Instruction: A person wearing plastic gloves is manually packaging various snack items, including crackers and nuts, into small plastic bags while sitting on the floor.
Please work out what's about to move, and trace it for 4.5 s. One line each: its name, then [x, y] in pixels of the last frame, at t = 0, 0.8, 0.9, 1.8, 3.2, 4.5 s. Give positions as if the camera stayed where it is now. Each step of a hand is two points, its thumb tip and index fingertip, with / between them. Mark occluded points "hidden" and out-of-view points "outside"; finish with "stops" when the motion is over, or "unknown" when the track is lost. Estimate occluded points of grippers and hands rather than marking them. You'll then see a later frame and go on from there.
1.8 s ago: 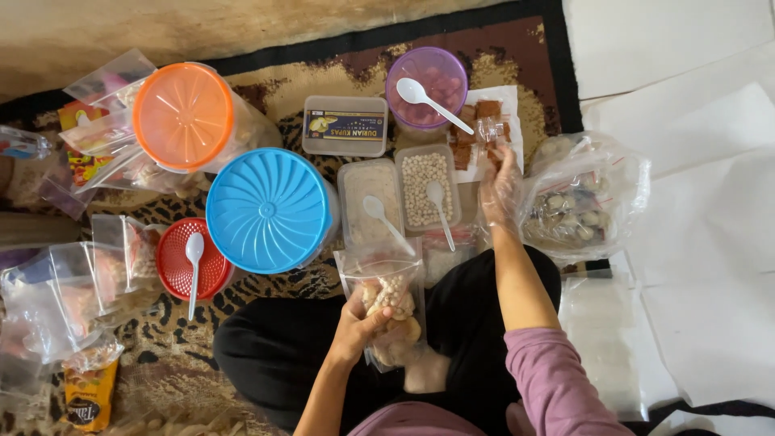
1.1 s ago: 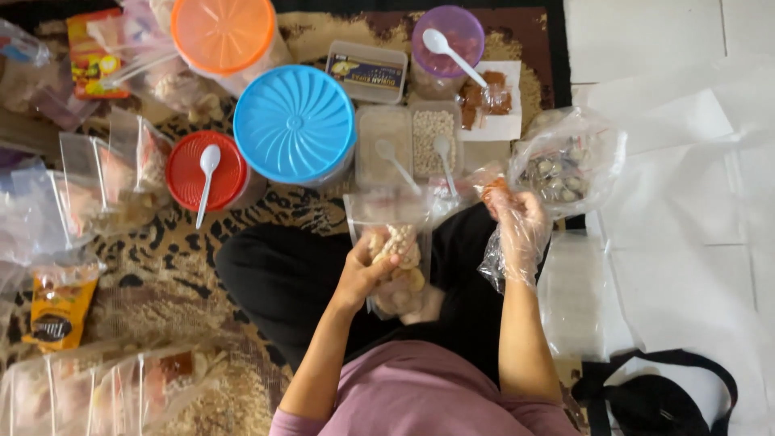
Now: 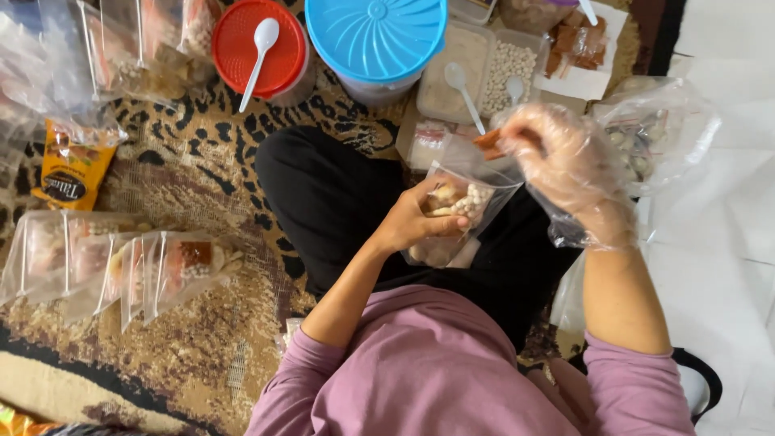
clear zip bag of snacks: [457, 206] [461, 210] [461, 211] [460, 216] [459, 233] [457, 228]
small red-brown seasoning sachet: [490, 142] [468, 192] [468, 195] [464, 205] [456, 214] [451, 208]
left hand: [471, 225]/[464, 189] [483, 218]/[487, 186] [482, 221]/[487, 187] [450, 181]/[468, 191] [474, 220]/[469, 210] [475, 191]/[485, 180]
right hand: [508, 142]/[510, 137] [487, 187]/[459, 184] [488, 190]/[456, 190] [484, 203]/[459, 209] [468, 198]/[459, 187] [487, 186]/[487, 180]

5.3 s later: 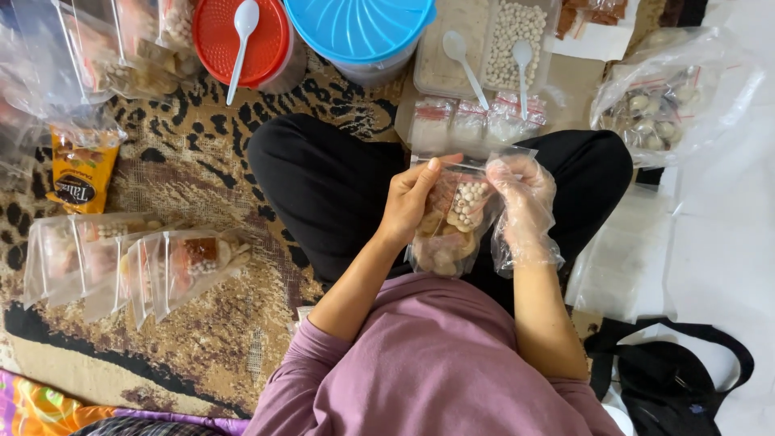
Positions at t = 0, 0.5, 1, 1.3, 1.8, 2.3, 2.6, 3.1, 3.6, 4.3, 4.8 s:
clear zip bag of snacks: [452, 216] [450, 213] [453, 215] [446, 204] [450, 208] [453, 210] [455, 207] [457, 206] [458, 197] [460, 177] [460, 172]
small red-brown seasoning sachet: [441, 196] [439, 196] [444, 198] [433, 188] [439, 189] [446, 198] [450, 199] [452, 193] [450, 189] [456, 174] [446, 166]
left hand: [439, 161]/[458, 160] [442, 161]/[461, 160] [450, 163]/[468, 162] [433, 150]/[451, 149] [441, 157]/[457, 158] [460, 165]/[461, 159] [463, 172]/[463, 169] [449, 163]/[450, 168] [435, 150]/[439, 158] [443, 130]/[445, 140] [433, 120]/[435, 134]
right hand: [491, 165]/[493, 167] [480, 164]/[483, 170] [475, 164]/[480, 166] [499, 158]/[495, 169] [489, 164]/[487, 172] [471, 166]/[479, 172] [477, 172]/[481, 176] [486, 171]/[489, 173] [486, 167]/[487, 165] [472, 147]/[471, 157] [511, 154]/[528, 180]

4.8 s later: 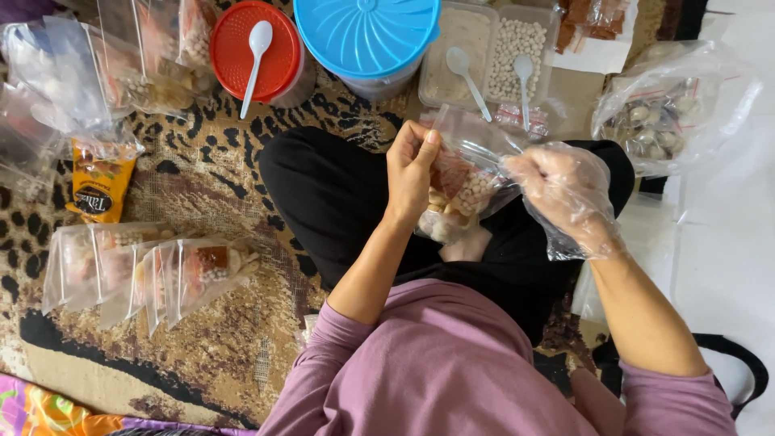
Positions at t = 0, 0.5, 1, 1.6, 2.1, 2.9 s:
clear zip bag of snacks: [463, 179] [482, 190] [484, 173] [496, 165] [479, 152] [486, 140]
small red-brown seasoning sachet: [449, 173] [466, 175] [471, 162] [480, 147] [462, 131] [478, 116]
left hand: [436, 130]/[438, 143] [473, 212]/[477, 176] [482, 198]/[461, 194] [488, 237]/[477, 179] [473, 218]/[469, 171] [421, 220]/[438, 157]
right hand: [511, 161]/[529, 186] [531, 154]/[518, 186] [530, 162]/[504, 155] [500, 175]/[512, 165] [451, 215]/[473, 178] [485, 194]/[482, 177]

